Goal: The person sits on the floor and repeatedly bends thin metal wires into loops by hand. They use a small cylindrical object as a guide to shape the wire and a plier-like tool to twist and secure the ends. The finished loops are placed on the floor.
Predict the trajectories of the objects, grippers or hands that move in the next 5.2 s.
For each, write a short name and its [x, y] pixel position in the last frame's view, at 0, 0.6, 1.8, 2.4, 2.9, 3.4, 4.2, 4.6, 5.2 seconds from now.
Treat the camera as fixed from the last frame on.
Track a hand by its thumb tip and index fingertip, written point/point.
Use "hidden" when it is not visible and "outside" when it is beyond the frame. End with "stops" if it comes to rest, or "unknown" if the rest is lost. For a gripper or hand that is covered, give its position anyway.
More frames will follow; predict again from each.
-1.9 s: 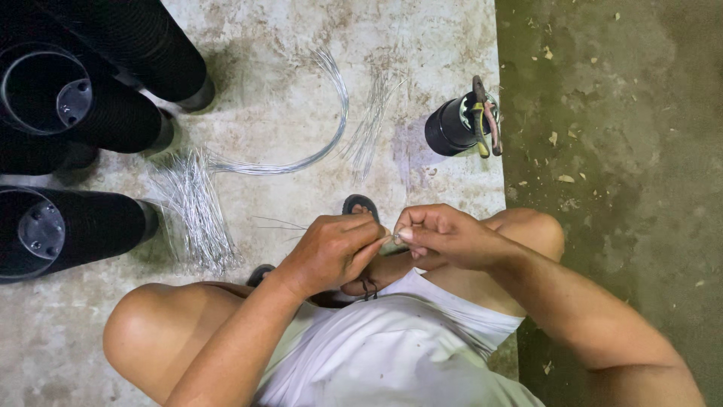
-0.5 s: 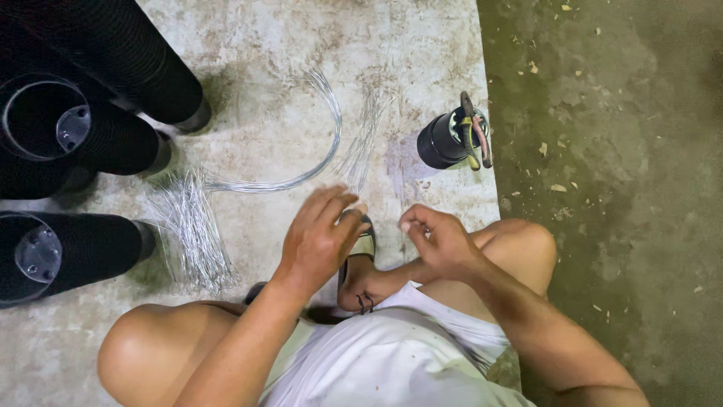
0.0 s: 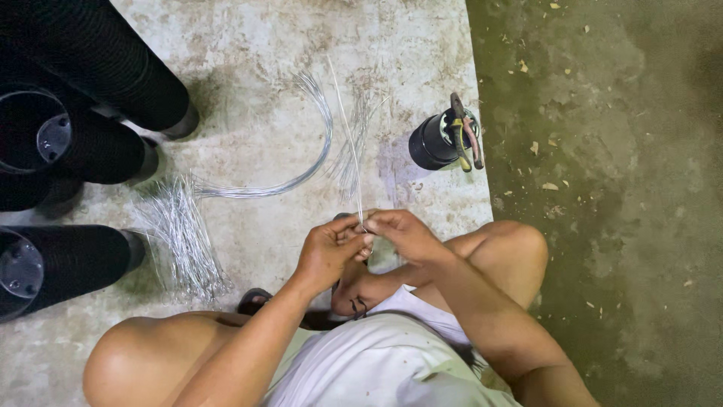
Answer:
pliers with yellow and pink handles: [463, 131] [464, 124] [339, 236] [342, 238] [346, 241] [350, 242] [346, 233] [343, 237] [351, 233]
thin metal wire: [351, 153] [358, 114] [370, 131] [389, 132] [404, 127] [407, 120] [377, 138] stops
left hand: [367, 238]/[371, 221] [336, 220]/[336, 209] [321, 211]/[325, 216] [331, 212]/[338, 216] [330, 214]/[340, 221] [333, 215]/[342, 224] [322, 224]/[323, 203] [326, 218]/[322, 208] [327, 210]/[324, 210]
right hand: [371, 226]/[363, 234] [462, 157]/[485, 132] [373, 254]/[367, 249] [372, 255]/[372, 250] [374, 255]/[372, 249] [377, 252]/[377, 248] [372, 256]/[365, 252] [371, 256]/[367, 248] [373, 260]/[366, 257]

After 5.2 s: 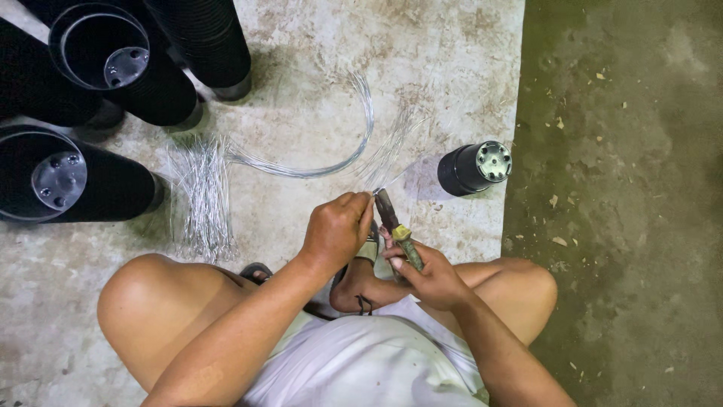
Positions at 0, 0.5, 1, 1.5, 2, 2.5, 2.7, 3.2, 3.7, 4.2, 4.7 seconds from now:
pliers with yellow and pink handles: [398, 228] [398, 230] [403, 231] [404, 235] [406, 230] [496, 156] [497, 153] [501, 167] stops
thin metal wire: [429, 153] [430, 149] [441, 151] [440, 150] [465, 135] [427, 150] [417, 127] [405, 125] [392, 126] [411, 154] [375, 165]
left hand: [371, 203]/[368, 203] [369, 203]/[372, 205] [376, 203]/[379, 210] [375, 207]/[378, 214] [378, 207]/[381, 214] [378, 214]/[385, 215] [374, 214]/[378, 212] [378, 213]/[379, 208] [377, 220]/[382, 215] [376, 229]/[375, 228] [376, 228]/[364, 195]
right hand: [394, 264]/[386, 260] [397, 262]/[396, 255] [402, 266]/[395, 259] [402, 263]/[397, 251] [402, 256]/[395, 250] [483, 177]/[498, 176] [482, 172]/[501, 173] [427, 194]/[420, 188] [391, 222]/[383, 225] [388, 214]/[385, 211] [368, 197]/[367, 194]

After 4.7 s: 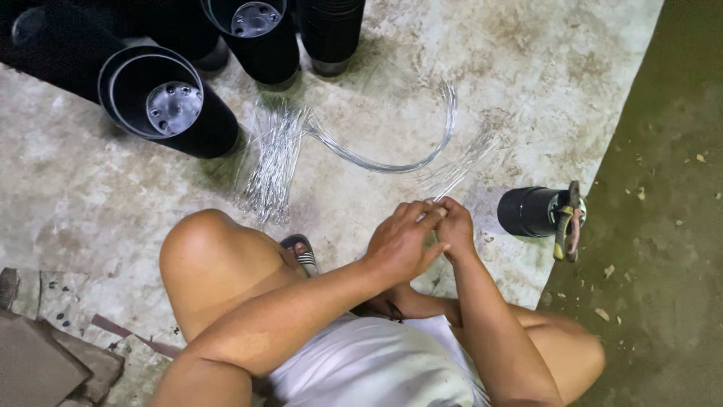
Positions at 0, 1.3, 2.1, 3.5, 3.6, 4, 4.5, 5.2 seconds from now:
long thin metal wire: hidden hidden hidden [415, 190] [414, 193] [393, 209] [429, 227] [378, 270]
left hand: [442, 247]/[440, 212] [452, 242]/[457, 224] [443, 248]/[441, 239] [402, 197]/[386, 182] [393, 188]/[380, 175] [333, 147]/[331, 147] [383, 148]/[391, 138] [406, 160]/[417, 153]
right hand: [431, 211]/[430, 208] [423, 171]/[422, 181] [453, 182]/[451, 183] [441, 179]/[438, 177] [436, 183]/[432, 185] [468, 212]/[467, 204] [463, 239]/[466, 213] [404, 259]/[391, 245]

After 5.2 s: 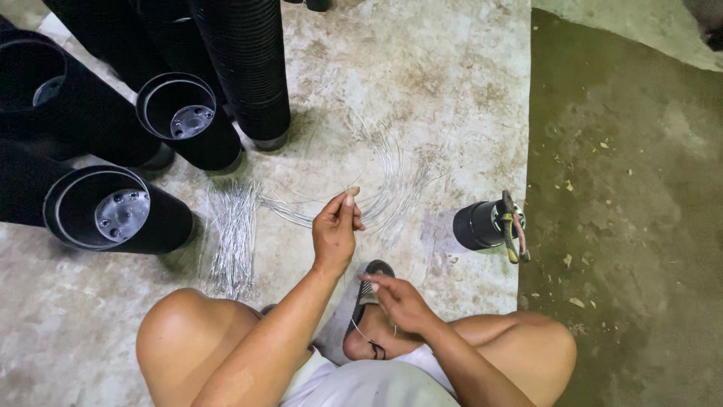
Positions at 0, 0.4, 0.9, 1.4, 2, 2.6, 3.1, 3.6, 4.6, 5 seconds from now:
long thin metal wire: [352, 305] [344, 297] [343, 296] [348, 283] [345, 237] [349, 251] [368, 239] [372, 243] [381, 240] [406, 256]
left hand: [350, 200]/[359, 191] [354, 200]/[360, 193] [351, 199]/[358, 191] [327, 190]/[336, 183] [321, 192]/[328, 186] [317, 194]/[322, 189] [307, 191]/[313, 187] [305, 193]/[311, 190] [306, 188]/[314, 191] [403, 254]/[398, 238]
right hand: [374, 289]/[360, 279] [355, 297]/[343, 293] [360, 295]/[346, 287] [349, 272]/[356, 244] [347, 247]/[346, 233] [352, 257]/[354, 253] [383, 250]/[382, 239] [398, 253]/[402, 251] [428, 260]/[427, 257] [414, 262]/[411, 261]

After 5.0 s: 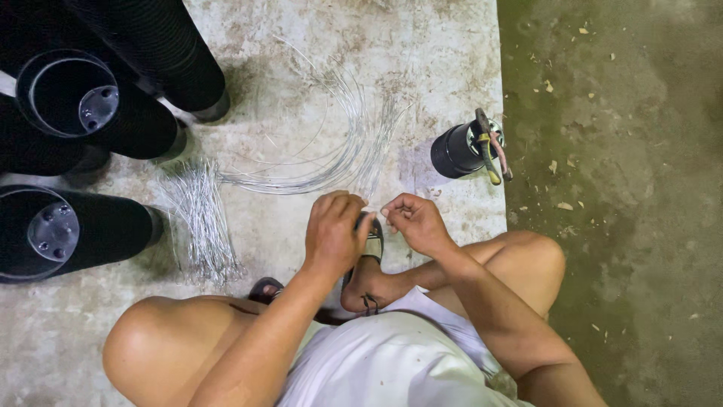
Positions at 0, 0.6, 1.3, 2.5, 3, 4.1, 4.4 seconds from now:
long thin metal wire: [375, 211] [298, 176] [303, 201] [333, 178] [348, 184] [369, 214] [375, 230]
left hand: [367, 213]/[358, 197] [360, 208]/[364, 206] [363, 216]/[362, 217] [378, 237]/[373, 239] [381, 232]/[380, 245] [380, 240]/[379, 240] [381, 238]/[381, 253]
right hand: [387, 214]/[384, 214] [376, 215]/[370, 215] [375, 218]/[373, 220] [396, 233]/[393, 238] [393, 242]/[392, 233] [395, 237]/[394, 235] [393, 241]/[392, 239]

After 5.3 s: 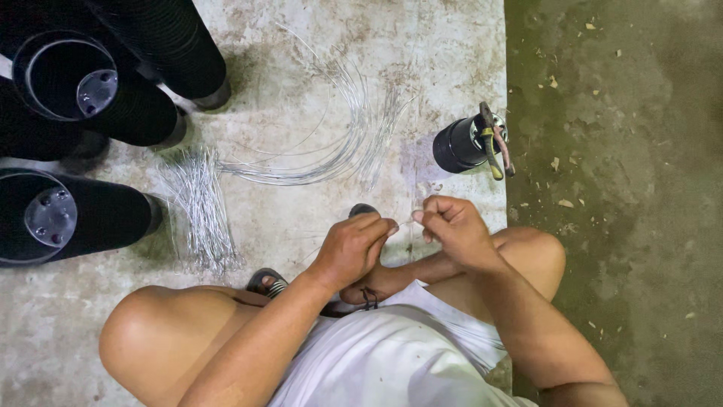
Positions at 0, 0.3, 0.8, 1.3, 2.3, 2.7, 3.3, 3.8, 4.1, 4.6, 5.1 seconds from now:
long thin metal wire: [401, 223] [436, 198] [437, 147] [377, 102] [367, 118] [397, 127] [417, 159] [409, 154] [417, 147] [393, 155] [392, 135]
short thin metal wire: hidden hidden hidden hidden [369, 177] [421, 166] [442, 168] [434, 157] [427, 143] [402, 146] [397, 131]
left hand: [387, 235]/[392, 229] [379, 231]/[388, 222] [362, 222]/[369, 207] [331, 191]/[342, 187] [339, 192]/[349, 188] [353, 199]/[361, 197] [362, 212]/[371, 215] [356, 206]/[365, 214] [363, 211]/[382, 210] [362, 205]/[379, 203] [355, 197]/[375, 193]
right hand: [416, 214]/[430, 229] [509, 144]/[516, 166] [479, 75]/[493, 99] [367, 189]/[367, 184] [361, 240]/[351, 233] [434, 139]/[434, 127] [476, 109]/[469, 97] [470, 107]/[467, 110] [462, 97]/[464, 100] [441, 83]/[439, 88] [424, 77]/[431, 65]

